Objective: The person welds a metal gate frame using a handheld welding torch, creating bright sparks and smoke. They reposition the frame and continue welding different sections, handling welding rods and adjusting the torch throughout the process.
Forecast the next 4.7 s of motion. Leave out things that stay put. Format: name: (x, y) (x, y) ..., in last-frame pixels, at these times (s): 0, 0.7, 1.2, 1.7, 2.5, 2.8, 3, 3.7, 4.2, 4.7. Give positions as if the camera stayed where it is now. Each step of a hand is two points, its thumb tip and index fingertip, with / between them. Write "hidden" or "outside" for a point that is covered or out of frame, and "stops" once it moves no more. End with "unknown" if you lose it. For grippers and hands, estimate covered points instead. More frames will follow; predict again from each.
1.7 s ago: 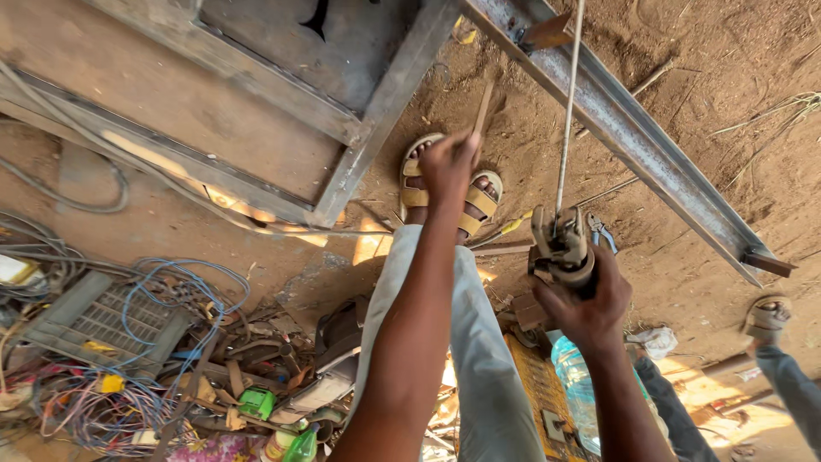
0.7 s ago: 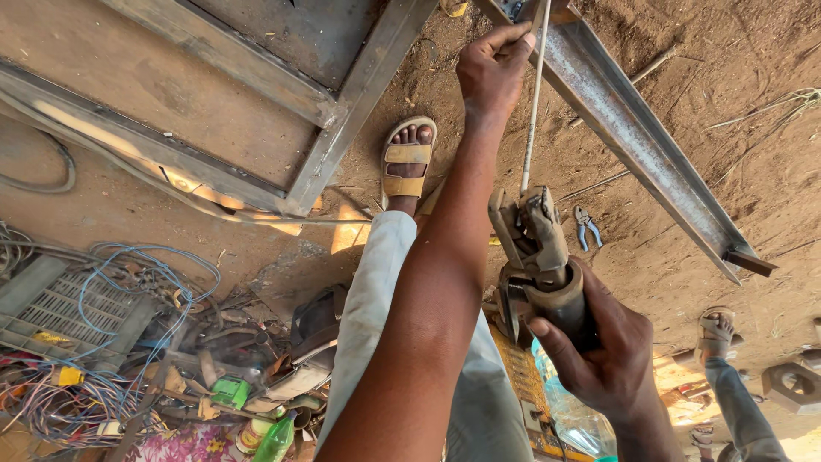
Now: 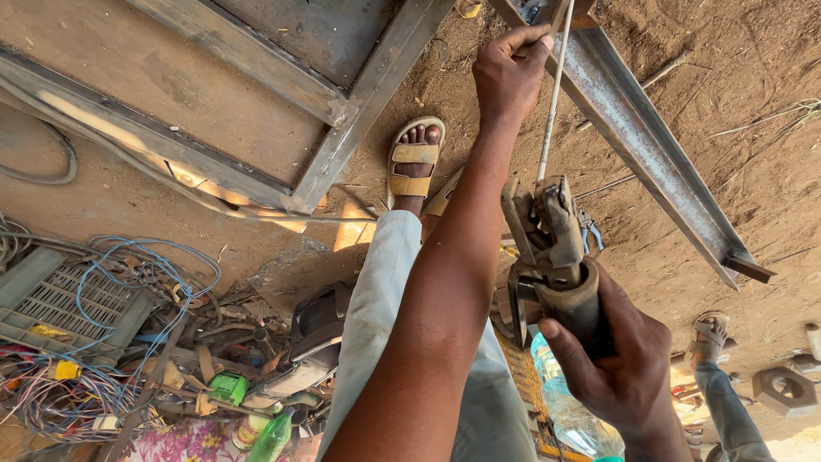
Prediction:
welding electrode holder with rod: (562, 272) (566, 273) (568, 275) (570, 278) (569, 268) (564, 266) (549, 251) (526, 220) (523, 213) (533, 206)
left hand: (552, 36)/(551, 26) (557, 36)/(557, 23) (556, 37)/(558, 23) (557, 34)/(559, 20) (548, 40)/(556, 21) (530, 48)/(534, 36) (472, 130)/(482, 130) (476, 292)/(476, 252) (470, 278)/(476, 253) (476, 276)/(479, 245)
right hand: (544, 321)/(579, 258) (545, 320)/(580, 262) (544, 327)/(579, 277) (546, 330)/(571, 276) (543, 325)/(566, 274) (539, 322)/(563, 266) (529, 310)/(550, 259) (506, 275)/(524, 241) (499, 266)/(514, 230) (510, 264)/(523, 222)

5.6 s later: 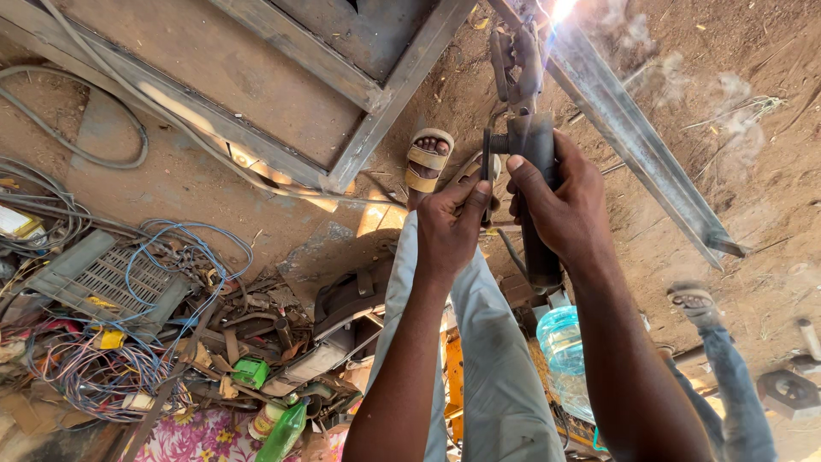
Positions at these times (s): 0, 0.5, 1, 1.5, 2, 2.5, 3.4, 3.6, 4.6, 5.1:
welding electrode holder with rod: (530, 123) (532, 126) (531, 123) (544, 136) (565, 238) (535, 232) (524, 216) stops
left hand: (488, 184)/(492, 168) (489, 186)/(491, 168) (489, 182)/(493, 166) (501, 200)/(498, 176) (524, 270)/(531, 242) (515, 257)/(517, 234) (496, 237)/(501, 220) stops
right hand: (514, 159)/(523, 136) (514, 162)/(523, 144) (513, 160)/(527, 134) (529, 181)/(538, 155) (514, 257)/(547, 235) (492, 241)/(512, 223) (485, 228)/(507, 211) (484, 226)/(507, 211) (485, 222)/(508, 209) (487, 220)/(514, 207)

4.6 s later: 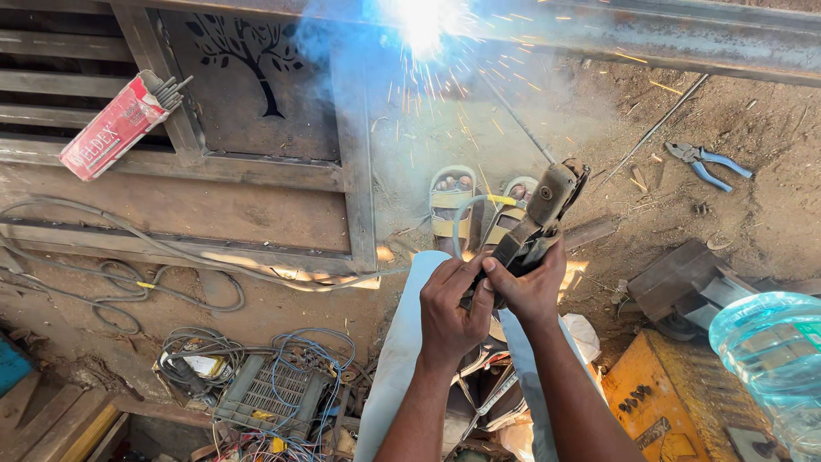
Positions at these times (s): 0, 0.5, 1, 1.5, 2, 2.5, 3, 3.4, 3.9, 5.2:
welding electrode holder with rod: (535, 228) (536, 227) (497, 247) (383, 252) (375, 212) (387, 186) (391, 176) stops
left hand: (486, 278)/(484, 253) (484, 279)/(483, 254) (458, 276)/(462, 250) (406, 283)/(403, 249) (415, 218)/(413, 205) (431, 193)/(443, 193) (440, 177)/(454, 175) stops
right hand: (489, 260)/(526, 224) (489, 257)/(530, 219) (471, 289)/(507, 232) (416, 289)/(402, 241) (403, 249)/(392, 230) (397, 239)/(389, 225) (388, 241)/(381, 229) (386, 237)/(380, 226) stops

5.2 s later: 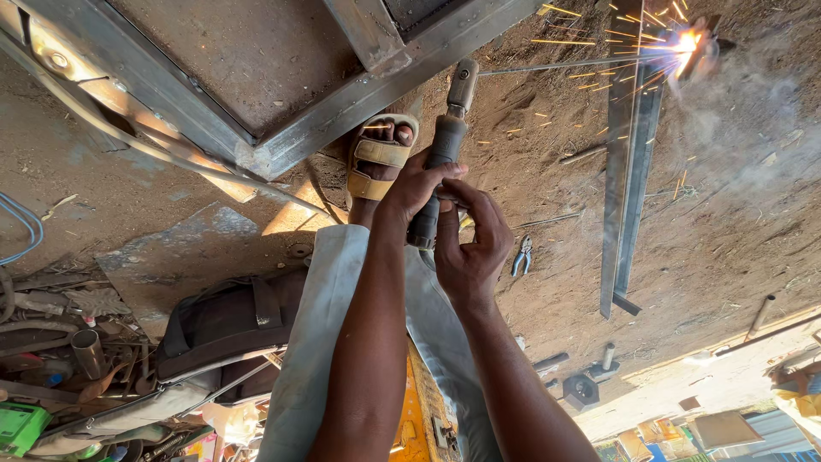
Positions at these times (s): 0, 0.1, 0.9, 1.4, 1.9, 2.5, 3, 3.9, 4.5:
welding electrode holder with rod: (450, 123) (450, 123) (401, 162) (483, 312) outside outside outside outside outside
left hand: (465, 165)/(458, 161) (466, 166)/(460, 161) (426, 194)/(414, 179) (501, 333)/(454, 264) outside/(564, 438) outside outside outside/(658, 385) outside
right hand: (448, 197)/(449, 182) (449, 197)/(450, 181) (456, 209)/(458, 193) (509, 350)/(493, 304) outside/(607, 446) outside outside outside outside

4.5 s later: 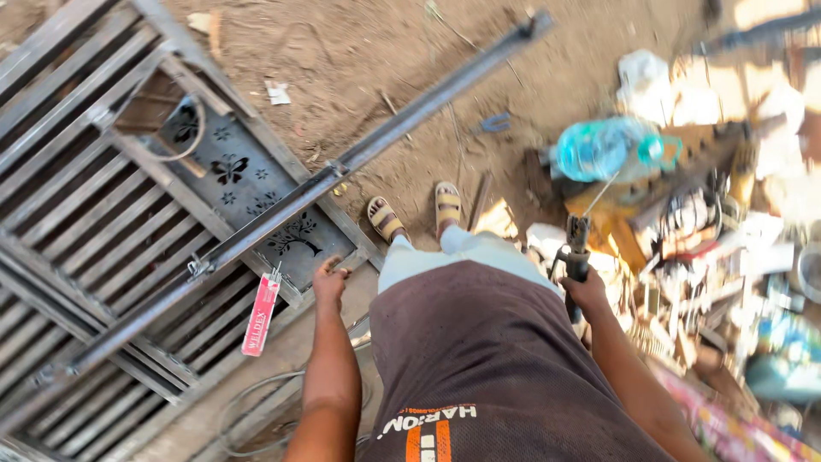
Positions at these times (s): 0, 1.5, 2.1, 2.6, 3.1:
welding electrode holder with rod: (577, 257) (582, 318) (604, 305) (533, 204) (509, 209)
small dark metal bracket: hidden outside outside (445, 155) hidden
left hand: (348, 263)/(342, 244) outside outside (454, 147)/(448, 147) (458, 96)/(454, 84)
right hand: (555, 273)/(571, 265) (561, 307)/(564, 308) (583, 295)/(586, 299) (530, 214)/(536, 201) (513, 221)/(516, 203)

